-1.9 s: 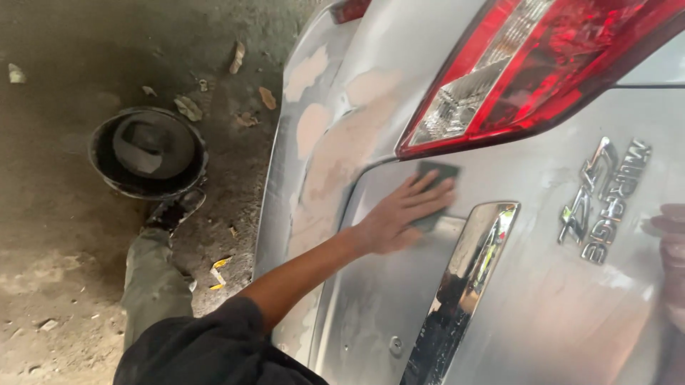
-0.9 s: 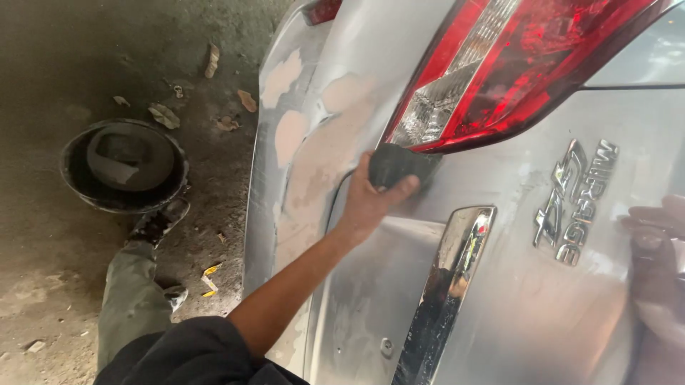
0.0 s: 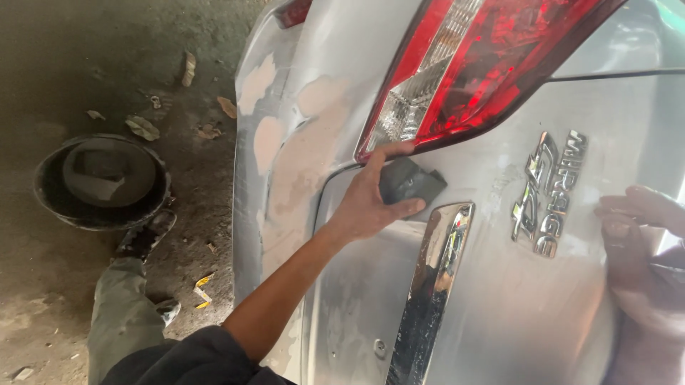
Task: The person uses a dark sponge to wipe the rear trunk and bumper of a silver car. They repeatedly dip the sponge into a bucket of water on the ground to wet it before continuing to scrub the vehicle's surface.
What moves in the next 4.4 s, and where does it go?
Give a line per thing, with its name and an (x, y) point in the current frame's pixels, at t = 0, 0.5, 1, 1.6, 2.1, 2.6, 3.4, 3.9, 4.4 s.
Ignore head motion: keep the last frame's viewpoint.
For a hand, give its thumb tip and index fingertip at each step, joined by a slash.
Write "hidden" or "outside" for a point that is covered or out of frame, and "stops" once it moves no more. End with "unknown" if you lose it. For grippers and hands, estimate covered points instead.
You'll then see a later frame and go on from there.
dark sanding sponge: (409, 183) (410, 186) (472, 198) (487, 203) (429, 228) (475, 198) (510, 216) (527, 251) (537, 240)
left hand: (422, 203)/(411, 153) (422, 200)/(423, 175) (477, 211)/(497, 193) (480, 210)/(508, 202) (437, 235)/(448, 219) (481, 206)/(500, 198) (541, 211)/(509, 187) (269, 250)/(269, 235) (228, 302)/(228, 294)
right hand: (615, 228)/(634, 211) (622, 239)/(647, 216) (629, 241)/(642, 220) (628, 245)/(635, 220) unknown

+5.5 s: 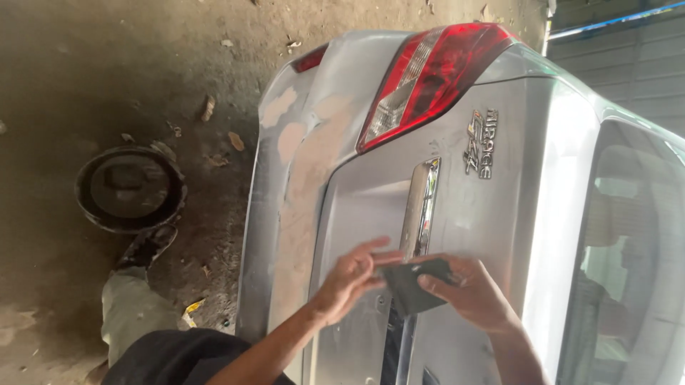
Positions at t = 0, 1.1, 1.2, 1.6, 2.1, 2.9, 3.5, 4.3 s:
dark sanding sponge: (417, 286) (416, 203) (403, 290) (395, 285) (404, 214) (473, 71) (473, 93) (408, 228)
left hand: (381, 269)/(386, 239) (431, 216)/(420, 173) (422, 288)/(409, 238) (417, 281)/(406, 234) (419, 241)/(415, 200) (491, 81)/(488, 49) (481, 117)/(493, 86) (421, 257)/(418, 215)
right hand: (423, 280)/(412, 267) (467, 170)/(467, 160) (471, 163)/(468, 156) (474, 160)/(470, 154) (480, 163)/(480, 155) (537, 187)/(505, 172) (527, 163)/(501, 153) (543, 169)/(523, 154)

